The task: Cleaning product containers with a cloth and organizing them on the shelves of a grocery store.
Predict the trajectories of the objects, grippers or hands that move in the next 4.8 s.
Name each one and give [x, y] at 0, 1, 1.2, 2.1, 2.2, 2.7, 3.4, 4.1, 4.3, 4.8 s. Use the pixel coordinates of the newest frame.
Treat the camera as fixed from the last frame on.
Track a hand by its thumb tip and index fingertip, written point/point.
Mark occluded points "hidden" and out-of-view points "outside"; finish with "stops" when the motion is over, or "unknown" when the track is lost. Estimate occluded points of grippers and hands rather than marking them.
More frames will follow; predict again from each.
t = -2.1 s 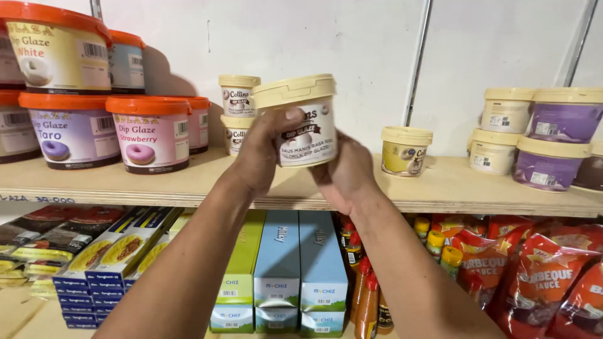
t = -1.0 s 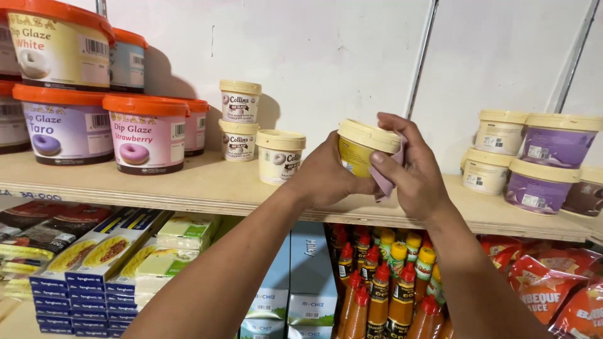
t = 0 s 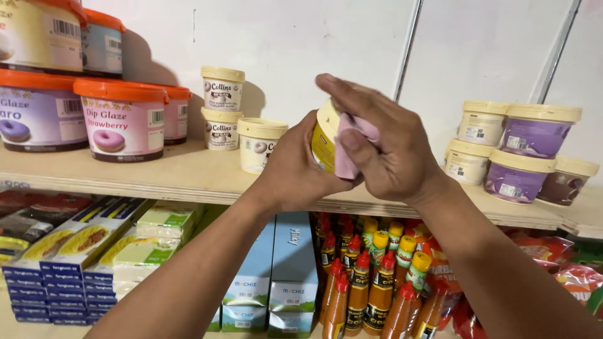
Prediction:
white Collins glaze tub: [258, 145] [258, 145] [258, 145] [258, 145] [258, 145] [258, 145] [259, 153] [269, 154] [264, 152] [263, 148]
yellow Collins glaze tub: [330, 138] [382, 173] [361, 165] [316, 91] [311, 82] [267, 98] [265, 97] [272, 96] stops
pink cleaning cloth: [352, 143] [365, 75] [355, 116] [322, 138] [314, 129] [282, 128] [286, 173] stops
left hand: [356, 178]/[342, 127] [373, 207]/[365, 127] [361, 196]/[343, 133] [281, 86]/[282, 99] [243, 75]/[249, 93] [227, 109]/[216, 98] [272, 108]/[265, 110] [280, 115]/[280, 118] [242, 76]/[219, 80] [244, 136]/[207, 108]
right hand: [338, 126]/[329, 79] [365, 58]/[349, 59] [350, 104]/[334, 97] [305, 111]/[315, 101] [298, 96]/[314, 93] [252, 120]/[284, 109] [255, 166]/[265, 154] [260, 167]/[280, 155] [258, 166]/[274, 152] [260, 167]/[274, 148]

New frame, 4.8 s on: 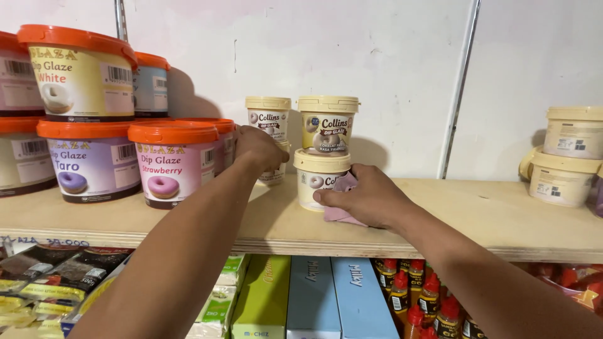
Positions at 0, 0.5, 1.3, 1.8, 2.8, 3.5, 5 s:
white Collins glaze tub: [320, 180] [315, 174] hidden hidden hidden hidden [295, 168]
yellow Collins glaze tub: [327, 124] [320, 126] hidden hidden hidden hidden [298, 124]
white Collins glaze tub: [269, 118] [261, 125] [258, 126] [261, 123] [261, 127] [265, 126] [255, 124]
white Collins glaze tub: [274, 164] [267, 184] [252, 182] [256, 180] stops
pink cleaning cloth: [341, 202] [331, 195] hidden hidden hidden hidden outside
left hand: [288, 161]/[250, 135] [284, 180]/[230, 135] [274, 206]/[222, 163] [269, 213]/[237, 193] [270, 213]/[230, 193] [277, 213]/[243, 194] outside/[591, 163]
right hand: [319, 200]/[327, 176] [311, 187]/[318, 176] [273, 185]/[275, 180] [272, 181]/[274, 178] [268, 181]/[271, 163] [278, 186]/[280, 186] outside

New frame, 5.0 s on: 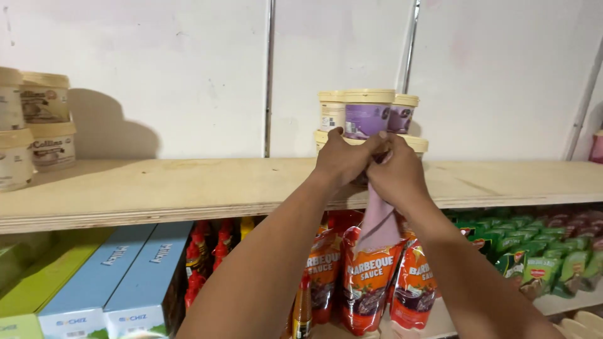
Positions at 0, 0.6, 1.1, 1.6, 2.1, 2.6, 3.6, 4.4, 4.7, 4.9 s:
purple Collins glaze tub: [367, 114] [295, 82] [204, 154] [200, 167] [207, 164] [217, 160] [211, 149] [159, 167] [128, 173] [88, 165]
pink cleaning cloth: [379, 215] [373, 226] [212, 133] [176, 180] [249, 152] [276, 111] [267, 198] [233, 192] [195, 167] [160, 155]
left hand: [385, 136]/[336, 135] [314, 114]/[281, 108] [238, 187]/[223, 135] [228, 185]/[219, 159] [261, 190]/[240, 144] [240, 204]/[244, 142] [202, 134]/[214, 119] [187, 178]/[169, 170] [118, 199]/[96, 175] [60, 186]/[48, 179]
right hand: [366, 157]/[379, 140] [352, 169]/[406, 131] [216, 121]/[213, 84] [179, 172]/[162, 149] [229, 103]/[234, 116] [287, 86]/[274, 69] [243, 140]/[212, 141] [197, 143]/[207, 136] [146, 178]/[170, 148] [113, 176]/[142, 138]

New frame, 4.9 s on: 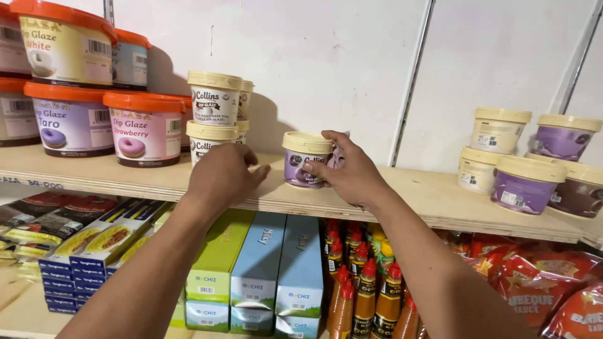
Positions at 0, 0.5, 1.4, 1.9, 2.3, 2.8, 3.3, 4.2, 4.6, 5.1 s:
purple Collins glaze tub: [306, 159] [255, 150] [262, 148] [253, 149] [255, 149] [253, 150] [273, 152] stops
purple Collins glaze tub: [526, 185] [526, 185] [526, 185] [526, 185] [526, 185] [526, 185] [526, 185] [477, 174] [469, 170] [472, 176]
pink cleaning cloth: [338, 155] [286, 142] [291, 149] [286, 158] [286, 158] [284, 157] [396, 148] [535, 145] [524, 117] [442, 154]
left hand: [267, 171]/[251, 164] [219, 111]/[210, 115] [226, 149]/[186, 109] [226, 150]/[185, 108] [226, 150]/[189, 110] [224, 151]/[186, 110] [275, 158]/[228, 119] [515, 206]/[490, 174] [534, 194]/[499, 155] [444, 176]/[444, 166]
right hand: [306, 168]/[321, 139] [254, 160]/[274, 129] [261, 159]/[288, 127] [258, 149]/[270, 132] [259, 150]/[271, 132] [259, 151]/[271, 131] [388, 159]/[390, 142] [536, 163]/[523, 157] [556, 147]/[539, 118] [471, 170]/[446, 153]

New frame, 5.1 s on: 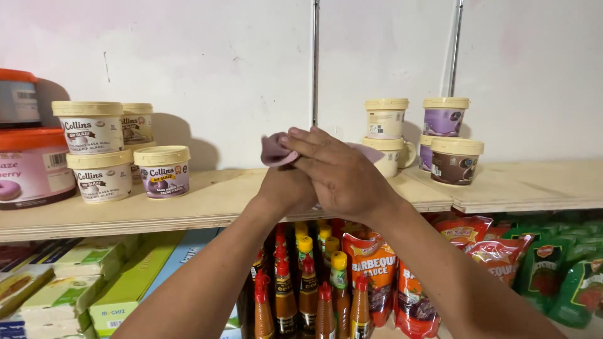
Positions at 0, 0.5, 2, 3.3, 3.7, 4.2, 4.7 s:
purple Collins glaze tub: [164, 170] [164, 170] [164, 170] [165, 176] [172, 178] stops
purple Collins glaze tub: [353, 165] [353, 172] [259, 118] [147, 119] [183, 123] stops
pink cleaning cloth: [285, 151] [337, 120] [332, 199] [187, 195] [193, 193] stops
left hand: [323, 169]/[326, 159] [358, 210]/[346, 155] [286, 123]/[251, 110] [133, 115]/[124, 114] [172, 120]/[159, 125] [173, 134]/[144, 119] [179, 140]/[143, 122]
right hand: [312, 161]/[290, 148] [349, 131]/[332, 126] [332, 177]/[331, 156] [179, 177]/[185, 150] [178, 179]/[205, 146] [172, 183]/[198, 150] [173, 184]/[194, 152]

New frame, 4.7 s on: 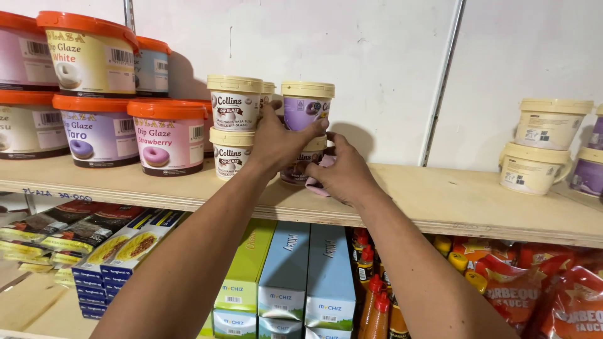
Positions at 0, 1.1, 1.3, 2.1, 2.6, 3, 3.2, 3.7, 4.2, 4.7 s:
left hand: [323, 125]/[279, 104] [311, 129]/[285, 113] [311, 120]/[285, 112] [291, 121]/[294, 116] [285, 118]/[291, 124] [283, 117]/[288, 124] [286, 116]/[288, 126] [307, 185]/[297, 169] stops
right hand: [307, 169]/[321, 138] [310, 174]/[318, 146] [315, 174]/[319, 154] [329, 170]/[327, 140] [326, 165]/[325, 127] [325, 165]/[325, 129] [326, 167]/[327, 130] [324, 175]/[321, 141] [324, 175]/[322, 144] [323, 175]/[325, 144]

